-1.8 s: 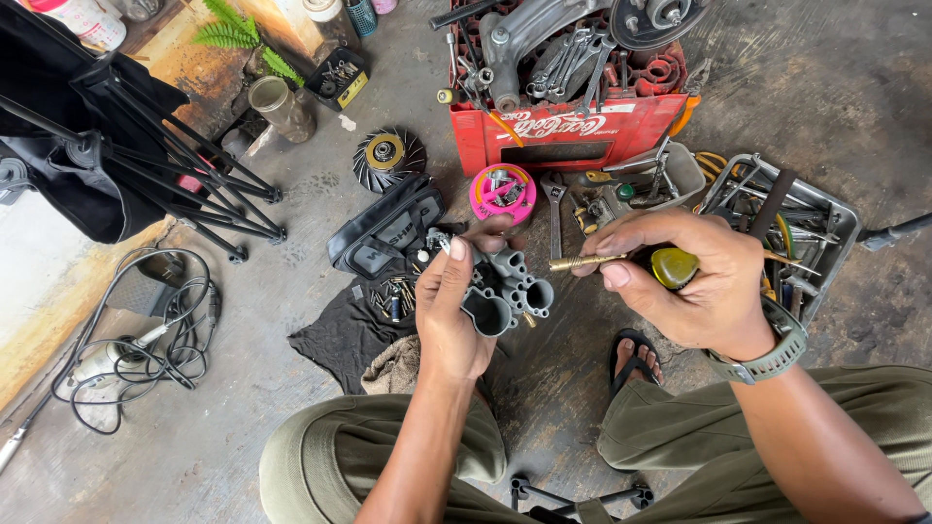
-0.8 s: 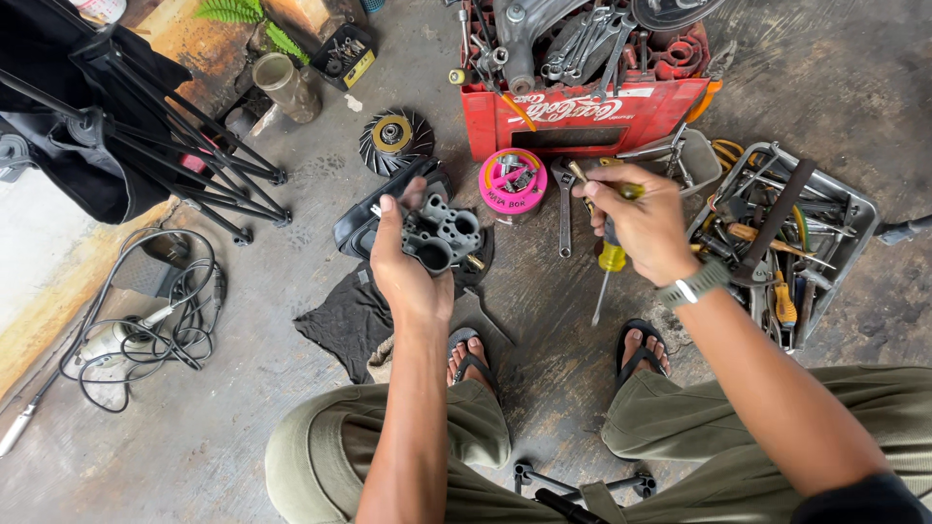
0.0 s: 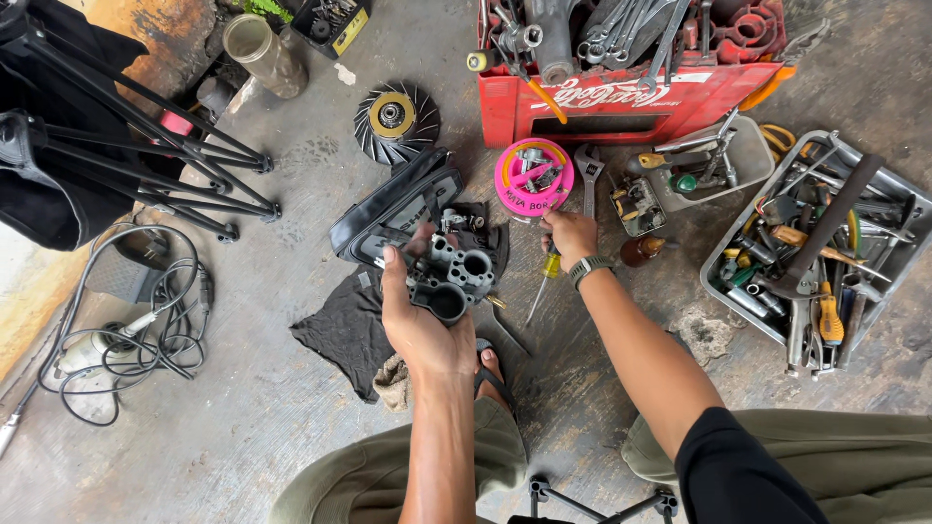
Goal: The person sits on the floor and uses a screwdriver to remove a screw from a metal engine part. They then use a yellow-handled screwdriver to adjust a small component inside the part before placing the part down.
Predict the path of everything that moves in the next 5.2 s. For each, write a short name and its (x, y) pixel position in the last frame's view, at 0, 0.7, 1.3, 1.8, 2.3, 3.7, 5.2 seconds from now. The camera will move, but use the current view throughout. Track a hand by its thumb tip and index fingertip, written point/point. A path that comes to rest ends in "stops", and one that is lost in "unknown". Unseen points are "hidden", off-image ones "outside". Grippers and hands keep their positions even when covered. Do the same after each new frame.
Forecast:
grey metal carburetor body: (451, 277) (469, 291) (504, 324) (527, 357) (554, 365) (544, 322) (493, 257)
yellow and black screwdriver: (552, 262) (551, 260) (601, 288) outside outside (715, 431) (521, 261)
left hand: (387, 250)/(421, 247) (412, 260)/(449, 244) (445, 301)/(492, 254) (467, 327)/(521, 272) (492, 325)/(557, 280) (471, 279)/(522, 259) (441, 236)/(480, 216)
right hand: (544, 210)/(542, 218) (542, 202)/(548, 216) (585, 217)/(573, 228) (611, 451)/(611, 384) (594, 434)/(606, 394) (621, 373)/(639, 329) (538, 280)/(544, 265)

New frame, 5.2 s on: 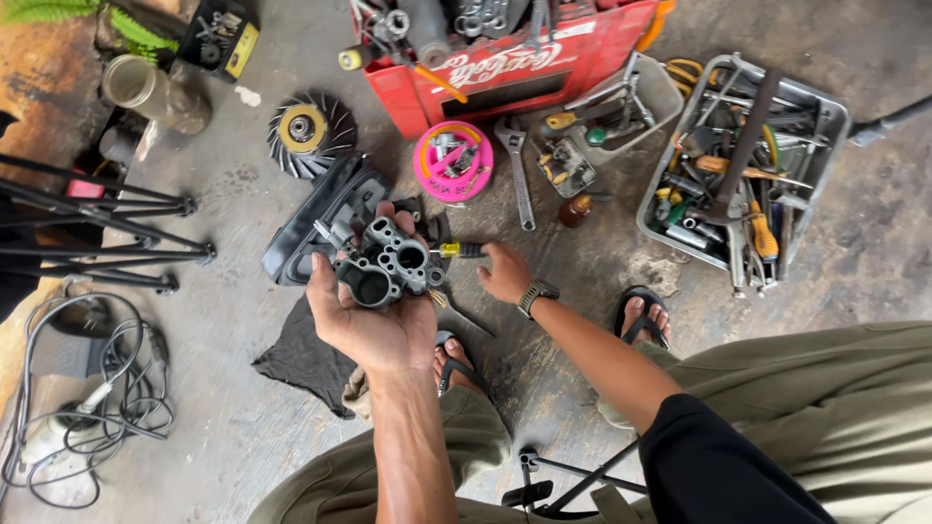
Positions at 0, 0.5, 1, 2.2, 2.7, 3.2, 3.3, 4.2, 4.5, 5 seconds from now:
grey metal carburetor body: (382, 263) (503, 224) (592, 186) (633, 224) (559, 287) (596, 315) (599, 316) (607, 308) stops
orange-yellow flathead screwdriver with blue cap: (762, 230) (762, 230) (762, 230) (865, 166) outside outside outside outside (841, 509) (820, 506)
left hand: (317, 256)/(359, 225) (440, 190)/(478, 175) (557, 153)/(591, 146) (593, 176)/(633, 171) (509, 260)/(563, 233) (548, 285)/(591, 276) (550, 288)/(595, 271) (562, 293)/(601, 273) stops
right hand: (481, 265)/(485, 249) (646, 159)/(633, 166) (662, 239)/(666, 249) (914, 162)/(908, 150) outside unknown

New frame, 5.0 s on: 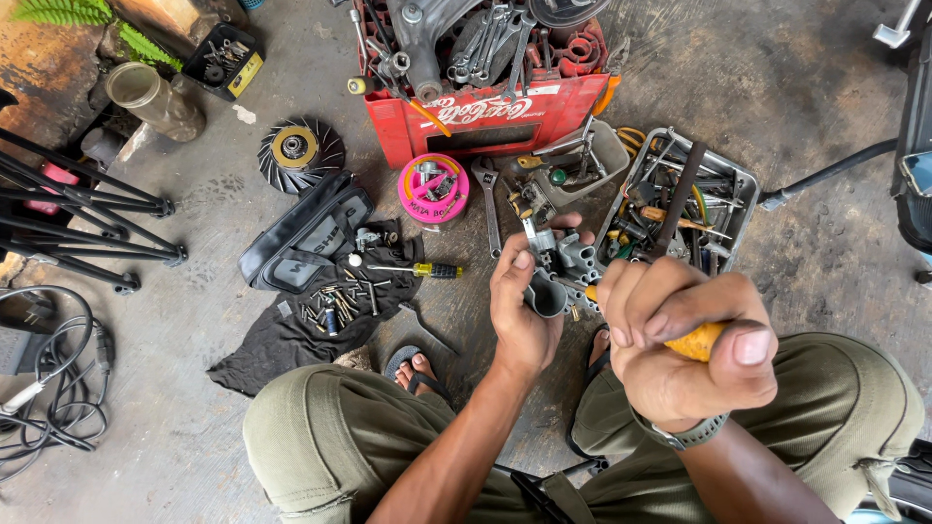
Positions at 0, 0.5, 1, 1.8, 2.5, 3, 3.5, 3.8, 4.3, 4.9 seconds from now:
grey metal carburetor body: (558, 271) (556, 270) (551, 266) (551, 271) (551, 290) (550, 293) (552, 293) stops
orange-yellow flathead screwdriver with blue cap: (690, 339) (647, 289) (642, 212) (607, 201) (578, 213) (579, 215) (582, 211) (582, 213) (587, 228) (584, 246)
left hand: (527, 258)/(557, 242) (520, 246)/(552, 236) (515, 242)/(529, 241) (506, 243)/(547, 228) (513, 266)/(542, 256) stops
right hand: (746, 334)/(665, 332) (720, 318)/(690, 259) (713, 188)/(684, 156) (583, 233)/(632, 154) (575, 216)/(584, 166) (571, 216)/(587, 171) (576, 214)/(592, 165) (588, 211)/(595, 164) (591, 220)/(593, 184) (597, 255)/(582, 205)

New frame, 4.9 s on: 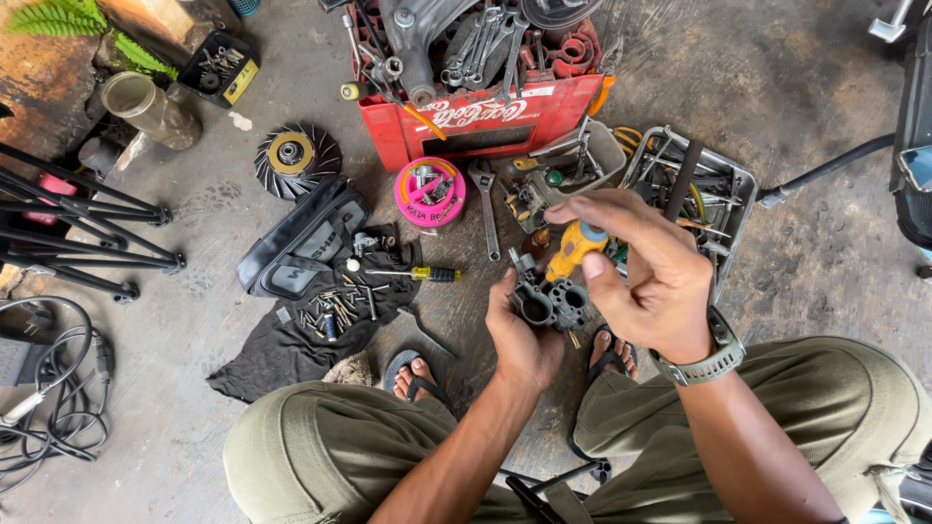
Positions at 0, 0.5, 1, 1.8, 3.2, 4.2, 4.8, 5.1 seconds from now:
grey metal carburetor body: (549, 300) (549, 299) (549, 300) (545, 298) (536, 294) (524, 288) (551, 282) (512, 265)
orange-yellow flathead screwdriver with blue cap: (574, 247) (573, 247) (574, 251) (576, 246) (561, 255) (616, 188) (559, 219) (560, 235)
left hand: (512, 271)/(537, 264) (513, 271)/(541, 259) (512, 272)/(535, 267) (511, 271)/(537, 264) (505, 264)/(533, 252) (482, 269)/(522, 249) (591, 293)/(564, 261) (517, 250)/(509, 224)
right hand: (587, 255)/(572, 206) (588, 254)/(569, 204) (596, 261)/(568, 215) (558, 265)/(572, 205) (547, 280)/(557, 238) (619, 227)/(667, 197) (567, 234)/(530, 228) (569, 242)/(554, 240)

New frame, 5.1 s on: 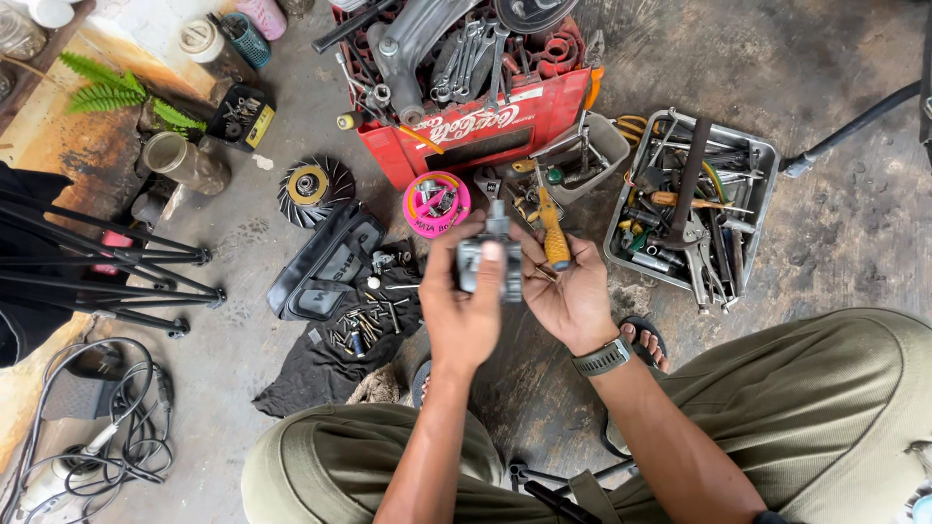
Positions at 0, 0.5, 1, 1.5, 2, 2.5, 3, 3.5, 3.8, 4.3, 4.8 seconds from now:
grey metal carburetor body: (492, 263) (477, 275) (504, 271) (501, 272) (443, 266) (522, 306) (504, 287) (486, 287) (484, 288) (484, 288) (477, 285)
orange-yellow flathead screwdriver with blue cap: (552, 230) (581, 222) (582, 227) (578, 232) (622, 231) (584, 235) (632, 234) (628, 258) (614, 264) (607, 272) (611, 281)
small brass jet screw: (545, 274) (560, 277) (561, 282) (558, 290) (541, 273) (525, 258) (534, 259) (545, 260) (537, 267) (531, 276) (535, 282)
left hand: (494, 249)/(485, 225) (463, 251)/(448, 225) (550, 297)/(543, 283) (537, 290)/(541, 289) (432, 251)/(426, 244) (532, 273)/(532, 267) (473, 262)/(470, 202) (448, 264)/(482, 239) (450, 270)/(480, 241) (445, 270)/(475, 241) (437, 266)/(471, 237)
right hand: (562, 236)/(546, 235) (603, 232)/(569, 232) (606, 236)/(574, 238) (607, 243)/(573, 248) (641, 241)/(601, 246) (542, 255)/(526, 243) (566, 247)/(558, 212) (555, 265)/(551, 250) (542, 274)/(538, 259) (533, 283)/(529, 266) (533, 291)/(527, 271)

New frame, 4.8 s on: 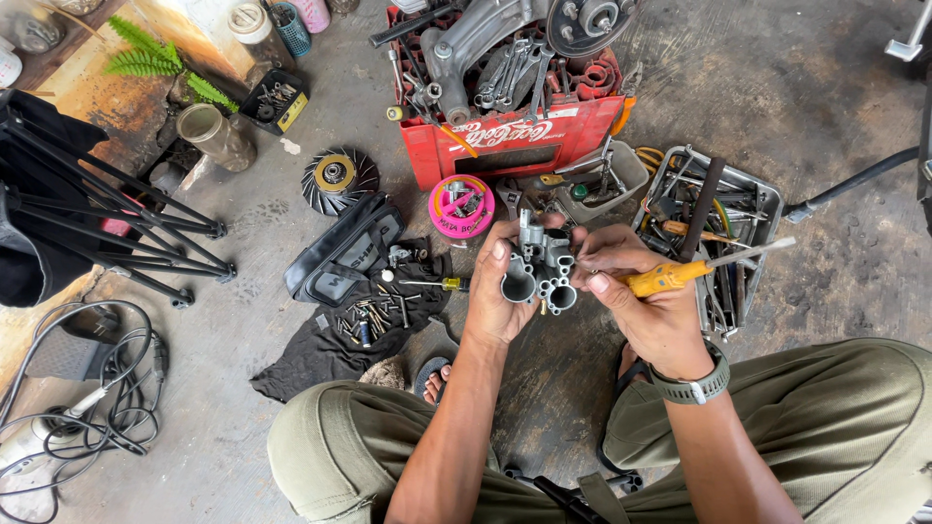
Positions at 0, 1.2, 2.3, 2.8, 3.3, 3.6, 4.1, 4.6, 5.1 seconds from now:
grey metal carburetor body: (539, 269) (542, 269) (547, 285) (557, 281) (556, 281) (558, 278) (525, 259) (415, 202) (351, 262)
orange-yellow flathead screwdriver with blue cap: (667, 277) (687, 278) (753, 224) (769, 224) (771, 225) (751, 226) (691, 224) (612, 201) (495, 224)
small brass jet screw: (593, 272) (602, 277) (670, 262) (690, 258) (688, 259) (663, 254) hidden hidden hidden
left hand: (505, 247)/(538, 225) (509, 247)/(538, 227) (505, 259)/(532, 249) (517, 256)/(535, 251) (515, 255)/(530, 248) (520, 253)/(538, 243) (486, 228)/(506, 210) (404, 163)/(407, 158) (343, 244)/(338, 247)
right hand: (591, 281)/(586, 262) (605, 282)/(604, 266) (681, 262)/(669, 242) (706, 260)/(693, 242) (703, 259)/(688, 239) (670, 261)/(666, 238) (630, 237)/(621, 234) (563, 216)/(558, 211) (465, 238)/(466, 235)

